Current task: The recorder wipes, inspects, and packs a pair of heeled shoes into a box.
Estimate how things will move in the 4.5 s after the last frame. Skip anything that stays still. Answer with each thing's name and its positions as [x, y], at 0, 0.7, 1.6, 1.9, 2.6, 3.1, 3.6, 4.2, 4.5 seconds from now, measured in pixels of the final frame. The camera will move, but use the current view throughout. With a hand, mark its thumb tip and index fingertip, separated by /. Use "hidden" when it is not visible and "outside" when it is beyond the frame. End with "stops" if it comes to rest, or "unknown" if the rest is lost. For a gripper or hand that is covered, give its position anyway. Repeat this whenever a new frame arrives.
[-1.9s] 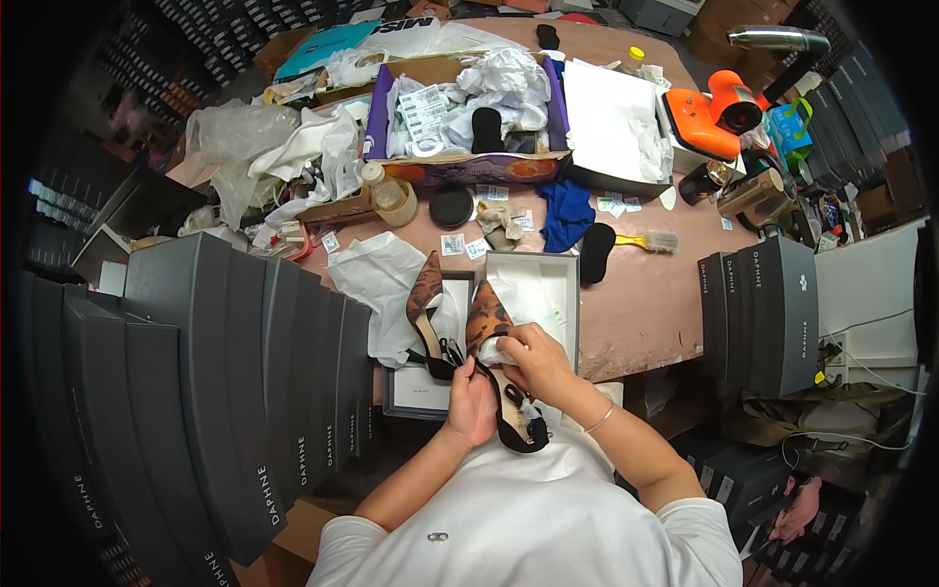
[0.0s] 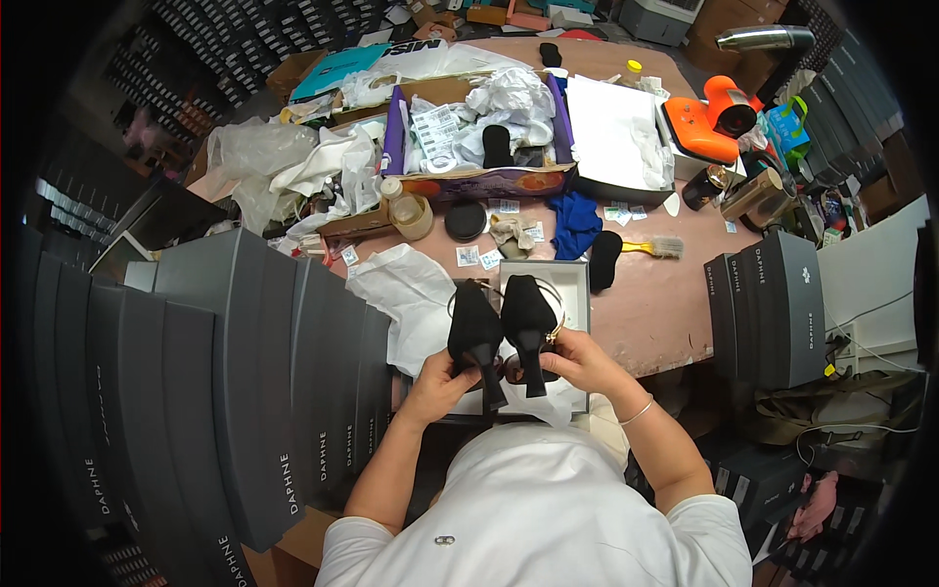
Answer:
leopard-toe black high-heeled shoe: [528, 326] [565, 335] [565, 335] [565, 335] [565, 335] [565, 335] [565, 335] [565, 335] [551, 361]
leopard-toe black high-heeled shoe: [475, 335] [520, 319] [542, 293] [501, 341] [492, 352] [504, 380] [495, 358] [466, 325] [467, 319]
yellow cleaning brush: [646, 247] [649, 245] [558, 337] [640, 264] [571, 285] [520, 322] [543, 298] [518, 382] [548, 336]
left hand: [477, 368]/[484, 357] [530, 355]/[512, 330] [531, 352]/[524, 320] [498, 365]/[495, 341] [498, 387]/[491, 359] [505, 408]/[498, 377] [501, 389]/[494, 362] [457, 355]/[449, 333] [473, 364]/[474, 328]
right hand: [533, 362]/[529, 346] [638, 250]/[642, 246] [639, 280]/[636, 248] [598, 340]/[581, 319] [567, 326]/[569, 272] [530, 373]/[518, 344] [546, 338]/[542, 297] [520, 416]/[528, 368] [549, 369]/[549, 327]

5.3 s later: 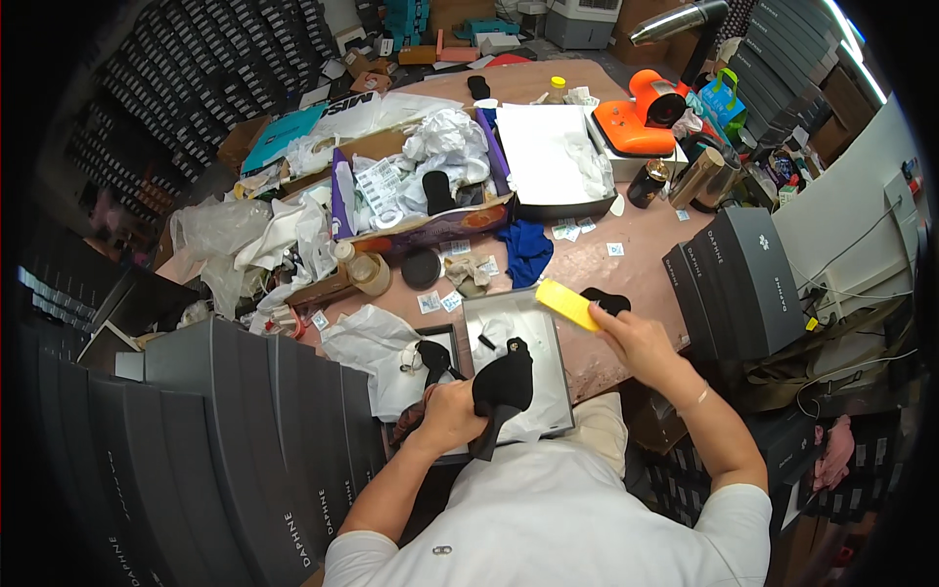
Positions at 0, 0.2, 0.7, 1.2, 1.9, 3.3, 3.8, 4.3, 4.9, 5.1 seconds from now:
leopard-toe black high-heeled shoe: [491, 389] [470, 375] [436, 360] [502, 398] [568, 348] [538, 355] [529, 366] [525, 370] [508, 385] [563, 384]
yellow cleaning brush: [582, 313] [553, 319] [583, 289] stops
left hand: [497, 417]/[492, 387] [476, 397]/[472, 380] [443, 353]/[456, 348] [517, 427]/[524, 420] [532, 416]/[538, 401] [535, 424]/[534, 414] [516, 414]/[518, 408] [503, 416]/[503, 411] [537, 394]/[538, 381] [516, 392]/[516, 369]
right hand: [593, 346]/[582, 315] [578, 345]/[571, 316] [525, 349]/[516, 332] [556, 450]/[527, 410] [545, 440]/[556, 404] [544, 401]/[532, 381] [554, 400]/[546, 393] [535, 443]/[535, 409] [539, 460]/[545, 392] [572, 450]/[573, 391]

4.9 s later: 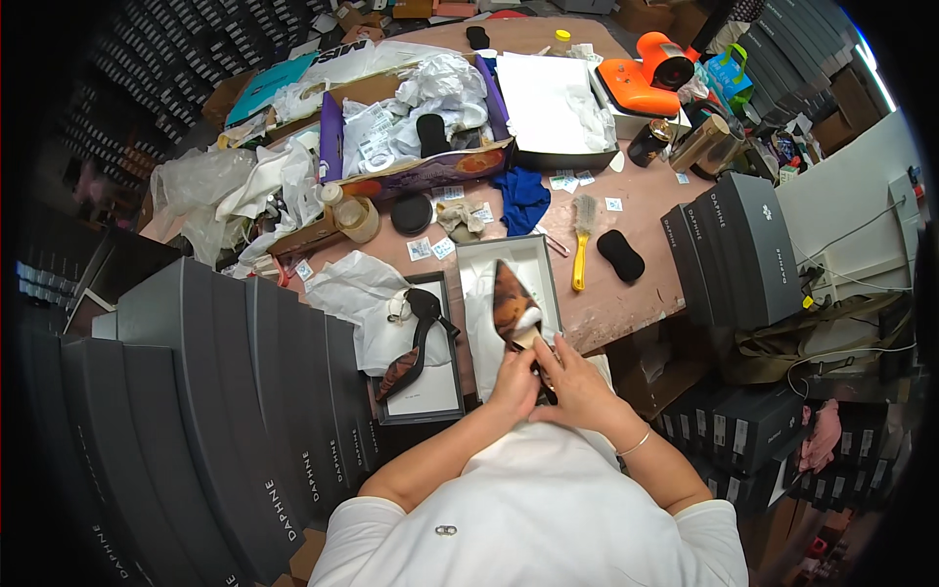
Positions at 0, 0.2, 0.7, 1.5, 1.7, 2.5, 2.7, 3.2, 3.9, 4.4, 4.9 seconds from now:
leopard-toe black high-heeled shoe: [521, 326] [577, 334] [614, 330] [543, 355] [520, 348] [485, 398] [485, 417] [497, 389] [529, 329] [596, 337] [584, 302]
leopard-toe black high-heeled shoe: [415, 345] [415, 345] [415, 345] [415, 345] [415, 345] [415, 345] [415, 345] [415, 345] [415, 345] [415, 345] [418, 325]
white shoe dust bag: [484, 326] [484, 326] [518, 321] [479, 266] [468, 270] [412, 299] [416, 311] [403, 295] [535, 283] [592, 316] [577, 296]
left hand: [535, 345]/[536, 331] [514, 342]/[513, 318] [496, 269]/[485, 263] [481, 353]/[490, 347] [463, 363]/[457, 332] [456, 297]/[463, 286] [433, 310]/[440, 297] [440, 311]/[444, 289] [515, 366]/[543, 346] [578, 430]/[603, 412] [430, 355]/[418, 348]
right hand: [538, 415]/[545, 343] [572, 405]/[574, 343] [629, 379]/[601, 336] [598, 370]/[534, 356] [548, 354]/[507, 338] [516, 394]/[486, 351] [507, 414]/[475, 384] [550, 425]/[478, 356] [541, 321]/[521, 310] [574, 313]/[568, 289] [582, 343]/[574, 316]

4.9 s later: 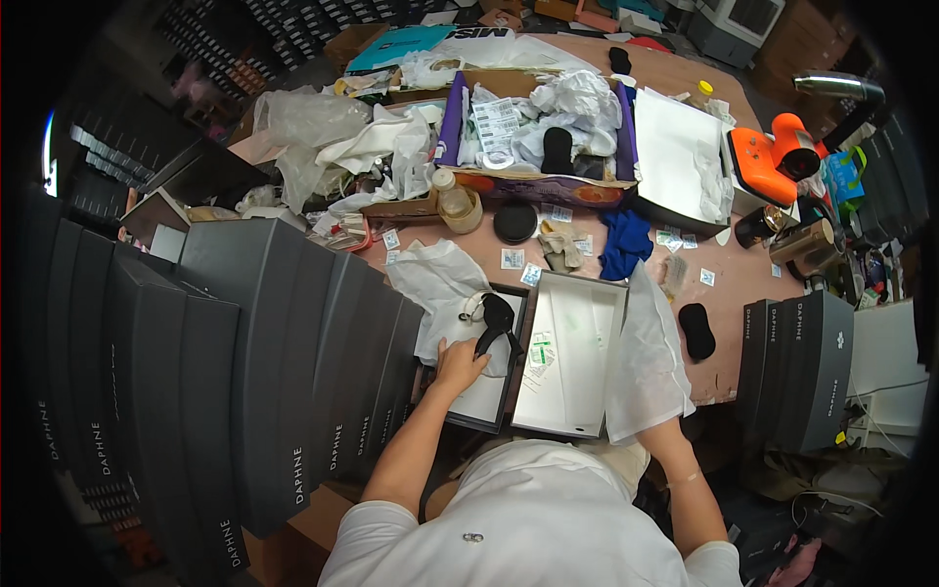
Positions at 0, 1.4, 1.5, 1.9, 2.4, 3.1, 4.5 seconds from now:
leopard-toe black high-heeled shoe: [487, 330] [571, 390] [559, 402] [551, 415] [555, 440] [564, 380] hidden
white shoe dust bag: [437, 291] [504, 319] [496, 330] [484, 369] [508, 372] [546, 358] [698, 413]
left hand: [488, 362]/[478, 351] [499, 408]/[496, 396] [490, 404]/[484, 382] [508, 346]/[522, 324] [530, 398]/[544, 376] [564, 457]/[591, 452] [568, 378]/[585, 359]
right hand: [634, 404]/[636, 376] [588, 376]/[550, 356] [578, 387]/[542, 367] [602, 405]/[542, 396] [575, 404]/[544, 382] [556, 362]/[554, 337] [675, 431]/[676, 404]

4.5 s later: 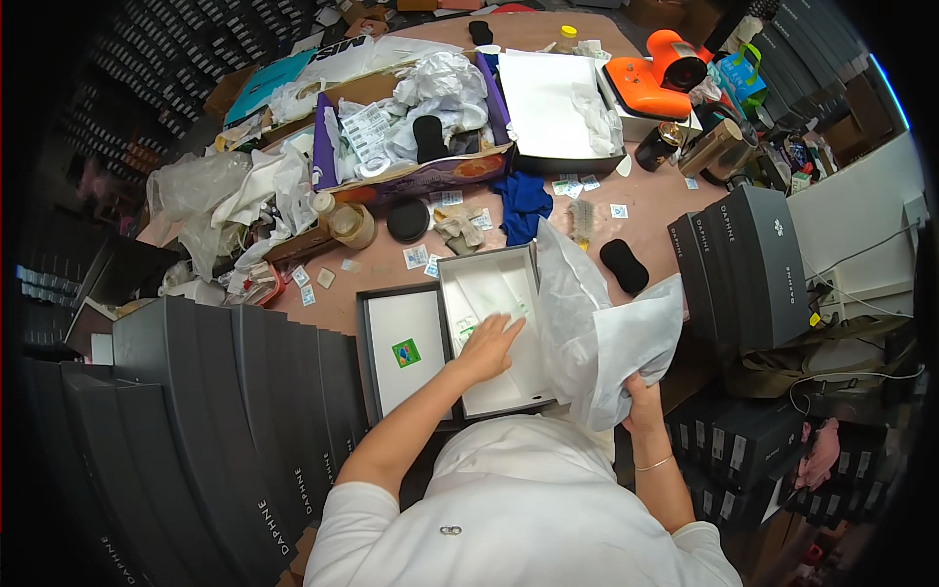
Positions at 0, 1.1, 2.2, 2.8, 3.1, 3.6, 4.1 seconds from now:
white shoe dust bag: [566, 308] [566, 308] [513, 312] [505, 328] [505, 328] hidden hidden
white shoe dust bag: [631, 349] [487, 346] [458, 359] [458, 359] [458, 359] hidden hidden
gray DAPHNE shoebox lid: [408, 355] [408, 355] [408, 355] [406, 355] [417, 343] [492, 331] [501, 332]
left hand: [508, 355]/[518, 330] [495, 354]/[485, 354] [527, 346]/[522, 307] [452, 382]/[441, 375] [445, 427]/[455, 422] [465, 374]/[452, 356] [477, 373]/[469, 351]
right hand: [626, 372]/[621, 344] [509, 394]/[513, 361] [580, 432]/[563, 412] [538, 354]/[539, 334] [541, 350]/[545, 314] [529, 342]/[535, 339] [548, 364]/[557, 328]

